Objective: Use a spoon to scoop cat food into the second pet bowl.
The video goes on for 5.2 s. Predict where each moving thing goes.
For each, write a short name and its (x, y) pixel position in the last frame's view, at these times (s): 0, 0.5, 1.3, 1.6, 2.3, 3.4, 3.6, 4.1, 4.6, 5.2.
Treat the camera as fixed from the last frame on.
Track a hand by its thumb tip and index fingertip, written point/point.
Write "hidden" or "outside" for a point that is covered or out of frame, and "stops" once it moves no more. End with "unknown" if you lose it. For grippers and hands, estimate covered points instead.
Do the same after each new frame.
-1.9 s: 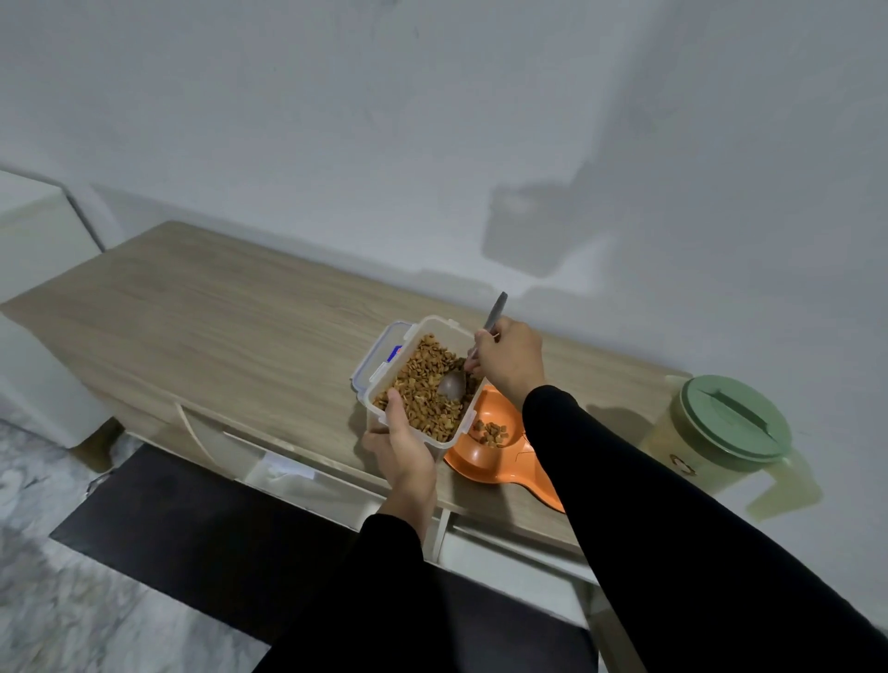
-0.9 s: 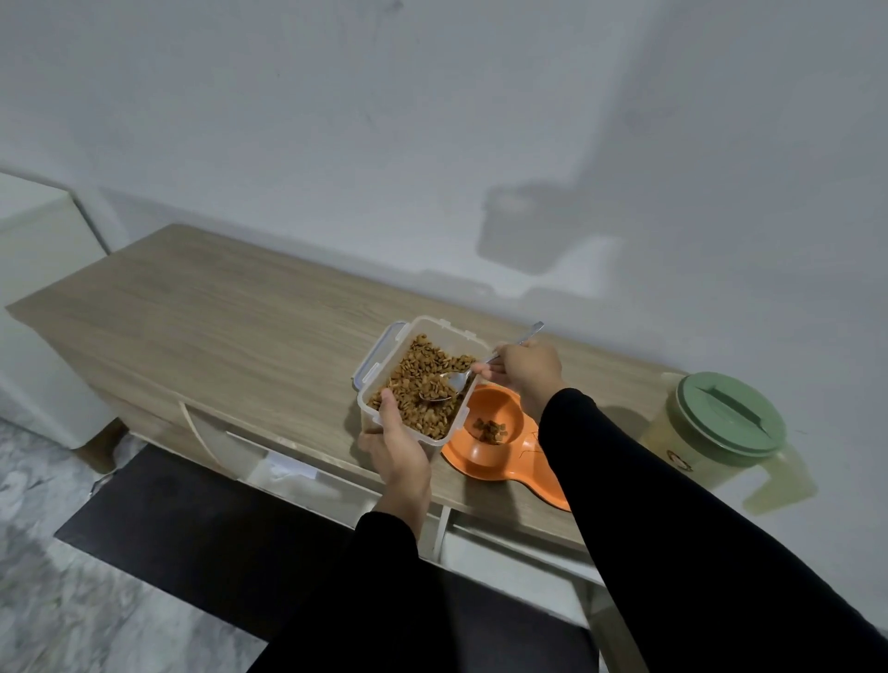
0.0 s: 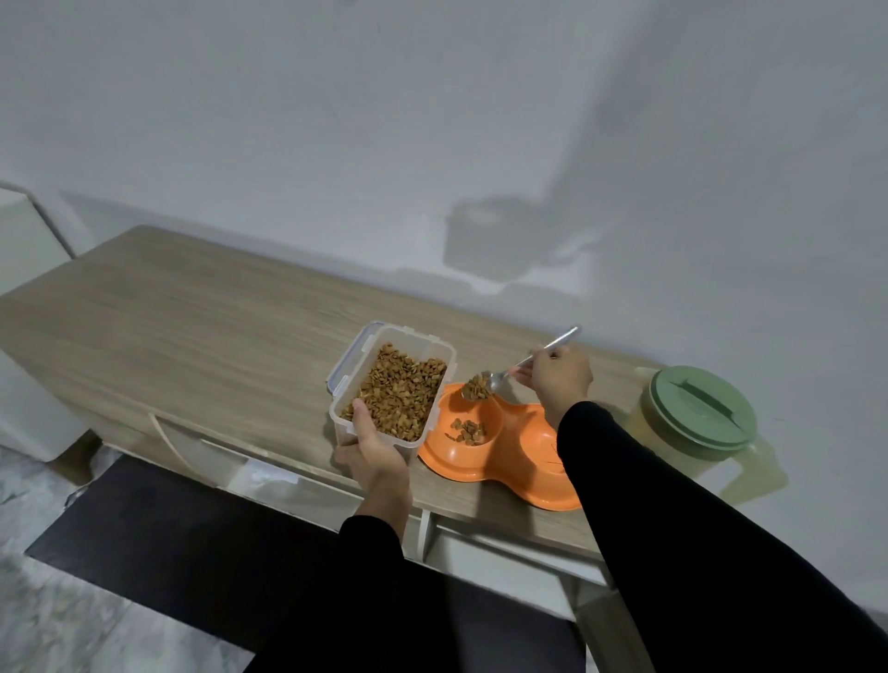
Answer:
metal spoon: (516, 368) (522, 328) (439, 376) (443, 379) (477, 359) (473, 323) (451, 351) (449, 392) (444, 387) (490, 335)
clear plastic cat food container: (395, 390) (396, 389) (406, 387) (408, 390) (392, 394) (407, 379) (421, 377) (430, 387) (435, 381) (493, 332)
left hand: (362, 403)/(358, 437) (363, 403)/(357, 436) (379, 393)/(362, 415) (377, 398)/(365, 416) (355, 403)/(356, 436) (370, 381)/(381, 398) (381, 375)/(394, 382) (391, 379)/(396, 395) (390, 378)/(409, 385) (463, 300)/(450, 326)
right hand: (536, 352)/(524, 359) (543, 309)/(530, 317) (443, 360)/(436, 364) (450, 362)/(444, 362) (501, 349)/(498, 345) (497, 287)/(488, 296) (463, 319)/(460, 330) (447, 357)/(452, 371) (488, 334)/(490, 329) (560, 339)/(552, 359)

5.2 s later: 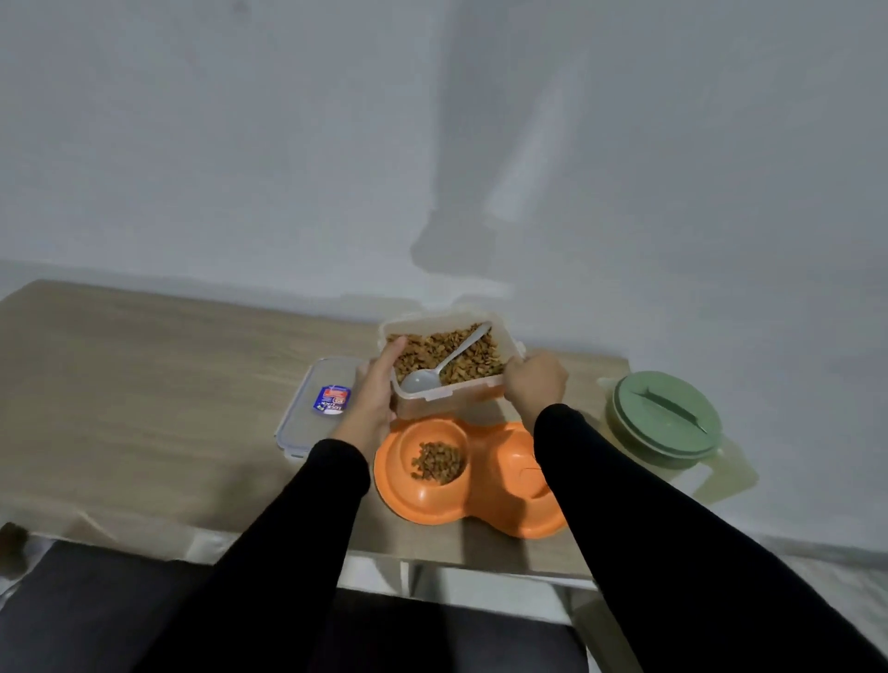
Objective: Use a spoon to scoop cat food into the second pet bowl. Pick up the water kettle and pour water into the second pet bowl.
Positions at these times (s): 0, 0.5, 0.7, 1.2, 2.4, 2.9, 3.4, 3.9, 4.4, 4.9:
metal spoon: (445, 361) (483, 347) (485, 344) (484, 345) (490, 336) stops
clear plastic cat food container: (448, 359) (484, 344) stops
water pitcher with green lid: (660, 429) (660, 429) (660, 429) (660, 429) (660, 429) (660, 429) (646, 451) (638, 465) (646, 482) (644, 481)
left hand: (410, 333)/(402, 355) (434, 314)/(432, 332) (439, 312)/(437, 322) (439, 316)/(438, 329) (450, 359)/(454, 364) (518, 506)/(520, 507) (524, 572)/(503, 547) (512, 581)/(494, 527) stops
right hand: (518, 357)/(513, 377) (540, 356)/(534, 370) (539, 352)/(534, 369) (537, 345)/(526, 369) (606, 324)/(598, 328) (730, 446)/(734, 424) (713, 472)/(717, 454) (698, 439)/(691, 414) (672, 439)/(662, 413) (667, 443)/(645, 425)

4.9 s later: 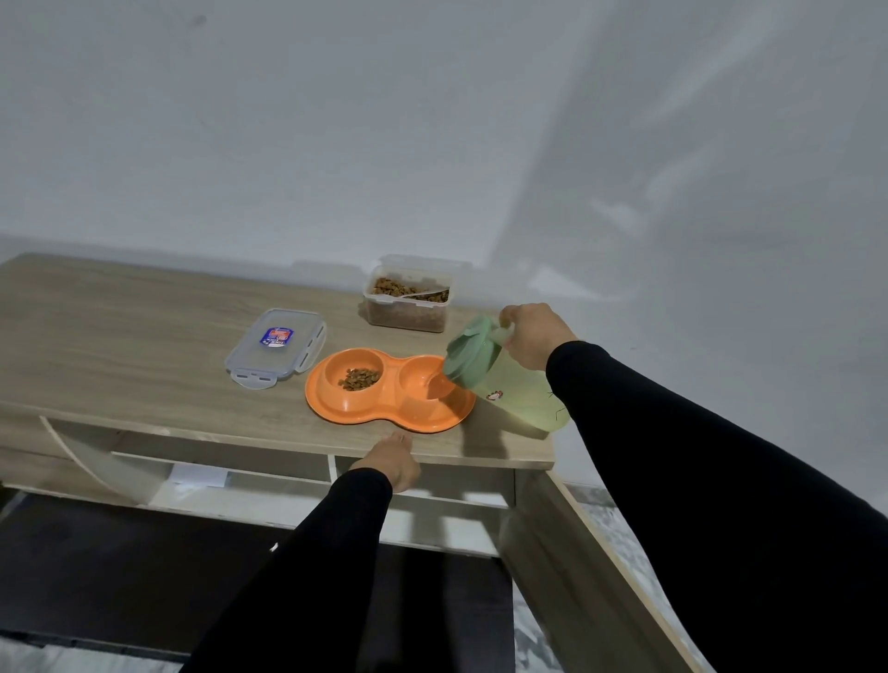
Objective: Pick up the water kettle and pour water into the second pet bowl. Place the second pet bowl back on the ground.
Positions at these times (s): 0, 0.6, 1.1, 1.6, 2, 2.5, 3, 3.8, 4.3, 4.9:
orange double pet bowl: (390, 389) (390, 389) (390, 389) (390, 389) (390, 389) (390, 389) (390, 389) (391, 387) (387, 390) (388, 412)
left hand: (404, 462)/(400, 428) (403, 461)/(401, 428) (403, 462)/(400, 427) (403, 461)/(399, 428) (401, 463)/(399, 426) (409, 461)/(401, 427) (363, 450)/(356, 442) (308, 398)/(309, 407) (305, 398)/(311, 399) (298, 435)/(299, 425)
right hand: (513, 334)/(503, 326) (515, 333)/(507, 328) (517, 332)/(510, 327) (512, 326)/(514, 316) (546, 341)/(544, 325) (564, 365)/(568, 344) (515, 425)/(519, 426) (463, 419)/(464, 423) (451, 421)/(459, 425) (465, 452)/(461, 453)

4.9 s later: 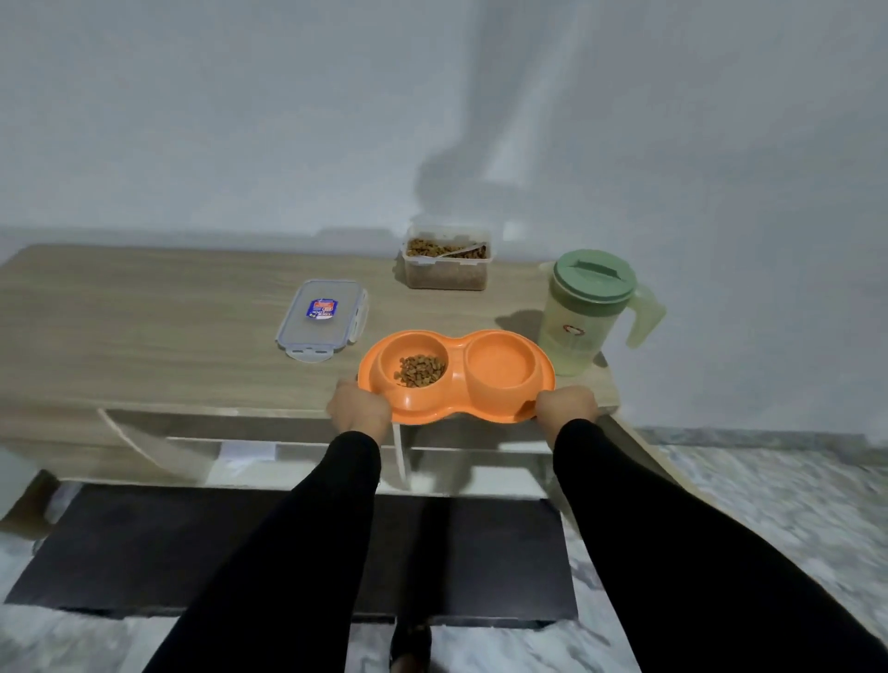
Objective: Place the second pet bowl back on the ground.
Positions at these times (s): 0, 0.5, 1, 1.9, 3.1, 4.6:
orange double pet bowl: (457, 375) (522, 435) (628, 464) outside outside (664, 463)
left hand: (373, 405)/(370, 395) (422, 474)/(416, 459) (507, 482)/(505, 467) (849, 509)/(825, 490) (821, 390)/(812, 379) (640, 473)/(626, 466)
right hand: (545, 406)/(539, 407) (639, 468)/(627, 462) (760, 520)/(774, 532) outside outside (702, 479)/(701, 478)

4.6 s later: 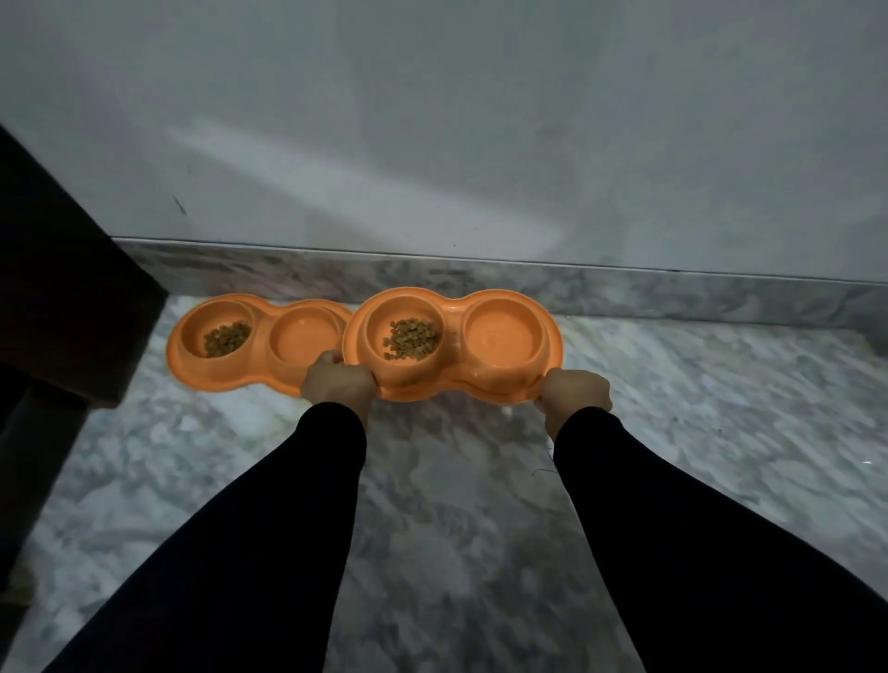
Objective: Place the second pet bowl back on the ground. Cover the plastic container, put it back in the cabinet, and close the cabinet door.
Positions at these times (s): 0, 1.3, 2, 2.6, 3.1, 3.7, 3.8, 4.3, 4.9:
left hand: (375, 370)/(362, 354) (378, 376)/(385, 370) (363, 335)/(352, 333) unknown
right hand: (550, 389)/(547, 386) (538, 382)/(532, 378) (561, 344)/(554, 367) unknown

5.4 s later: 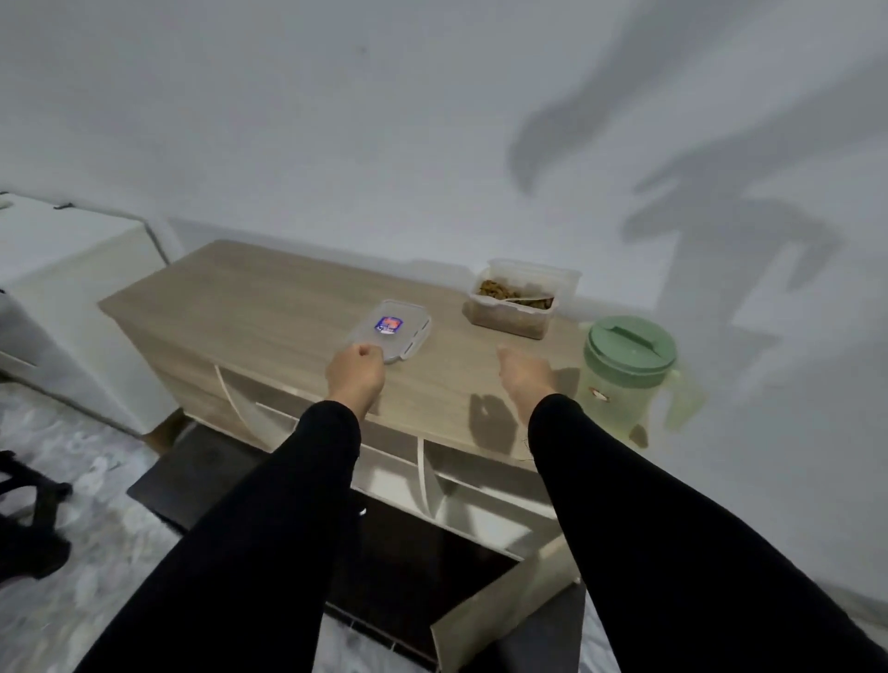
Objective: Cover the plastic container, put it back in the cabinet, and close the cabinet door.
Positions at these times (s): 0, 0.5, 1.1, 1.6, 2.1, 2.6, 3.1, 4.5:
clear lid with blue label: (390, 330) (390, 330) (385, 329) (388, 333) (414, 282) (503, 269) (516, 283) (509, 300)
left hand: (372, 349)/(384, 360) (349, 317)/(352, 326) (346, 327)/(349, 347) (353, 335)/(349, 347) (375, 276)/(375, 270) (462, 254)/(463, 249) (480, 266)/(478, 259) (477, 283)/(475, 273)
right hand: (500, 349)/(501, 370) (434, 316)/(433, 325) (405, 302)/(426, 304) (407, 309)/(426, 313) (451, 277)/(449, 282) (539, 278)/(541, 294) (551, 291)/(557, 309) (516, 293)/(544, 299)

